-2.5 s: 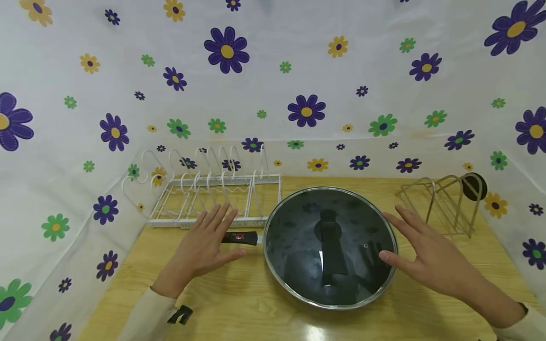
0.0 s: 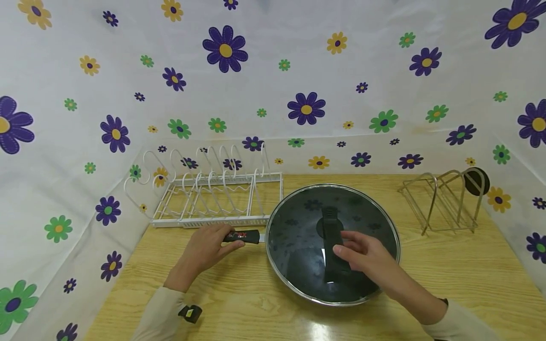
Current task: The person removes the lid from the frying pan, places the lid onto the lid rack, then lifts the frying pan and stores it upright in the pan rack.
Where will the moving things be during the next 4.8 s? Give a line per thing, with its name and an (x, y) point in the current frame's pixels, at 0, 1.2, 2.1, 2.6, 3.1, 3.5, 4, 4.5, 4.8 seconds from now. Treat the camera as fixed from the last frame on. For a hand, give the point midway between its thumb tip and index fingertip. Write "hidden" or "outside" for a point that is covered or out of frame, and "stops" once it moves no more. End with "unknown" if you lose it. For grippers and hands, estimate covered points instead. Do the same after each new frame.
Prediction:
right hand: (325, 234) (314, 233) stops

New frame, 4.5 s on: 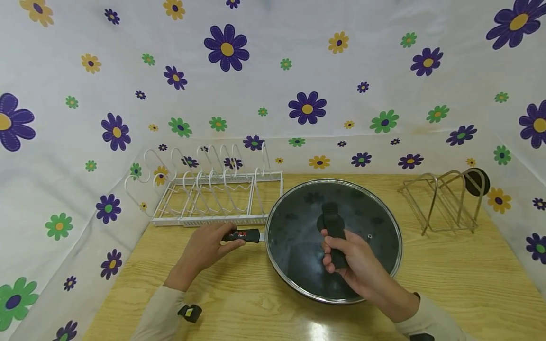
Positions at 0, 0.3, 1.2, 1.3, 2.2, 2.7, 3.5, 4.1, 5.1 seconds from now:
glass lid with black handle: (334, 241) (336, 238) (343, 223) (346, 220) (367, 200) (385, 187) (434, 160) (464, 152) (513, 139)
left hand: (234, 235) (234, 235) (240, 224) (242, 222) (268, 205) (281, 199) (304, 191) (323, 185) (356, 169)
right hand: (311, 232) (311, 231) (317, 225) (319, 224) (332, 219) (345, 209) (379, 191) (401, 185) (444, 177)

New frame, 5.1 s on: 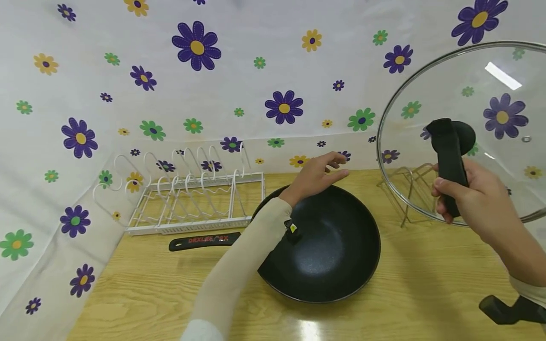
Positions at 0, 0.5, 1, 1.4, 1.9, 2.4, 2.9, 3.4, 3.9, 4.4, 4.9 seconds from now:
glass lid with black handle: (478, 134) (503, 133) (517, 132) (520, 139) (517, 147) (511, 151) (510, 150) (494, 153) (482, 156) (477, 158) (470, 160)
left hand: (335, 167) (346, 162) (365, 163) (379, 164) (386, 167) (389, 171) (392, 170) (390, 169) stops
right hand: (416, 173) (434, 170) (441, 172) (442, 177) (440, 183) (437, 187) (432, 185) (423, 187) (417, 190) (415, 190) (412, 191)

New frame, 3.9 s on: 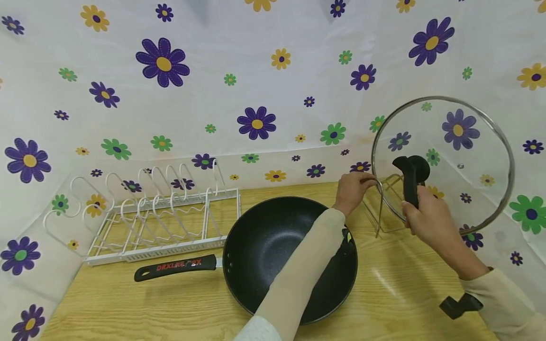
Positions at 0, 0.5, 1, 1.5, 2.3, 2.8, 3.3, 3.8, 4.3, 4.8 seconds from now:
glass lid with black handle: (443, 166) (438, 168) (432, 170) (427, 171) (421, 174) (417, 174) (415, 174) (412, 174) stops
right hand: (388, 200) (386, 200) (384, 200) (382, 198) (378, 201) (375, 200) (373, 200) stops

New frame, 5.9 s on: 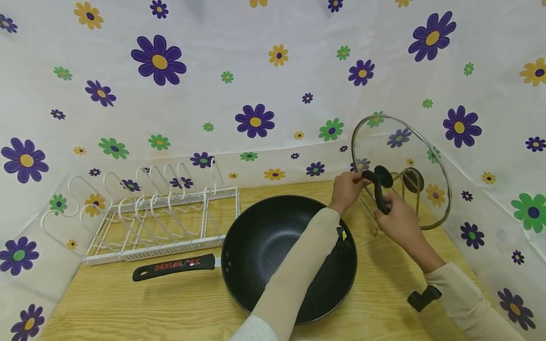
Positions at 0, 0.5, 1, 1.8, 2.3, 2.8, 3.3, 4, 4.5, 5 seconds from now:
left hand: (356, 179) (355, 182) (341, 181) (311, 181) (275, 196) (239, 217) (204, 239) (199, 258) stops
right hand: (362, 203) (360, 203) (361, 202) (371, 203) (359, 206) (341, 219) (333, 225) stops

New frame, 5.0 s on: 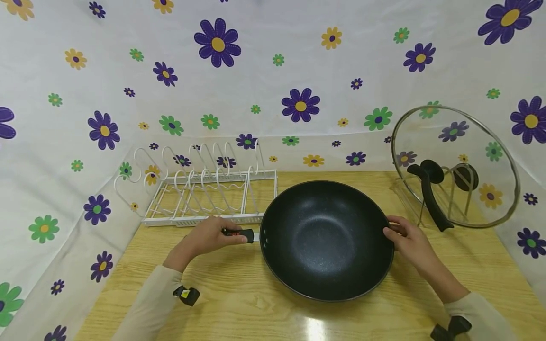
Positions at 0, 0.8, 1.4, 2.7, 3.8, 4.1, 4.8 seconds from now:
black frying pan: (327, 241) (326, 237) (327, 235) (329, 227) (331, 223) stops
left hand: (239, 233) (240, 238) (240, 242) (253, 257) (268, 274) (274, 280) (300, 289)
right hand: (369, 219) (365, 209) (363, 204) (355, 187) (343, 179) (339, 175) (327, 169)

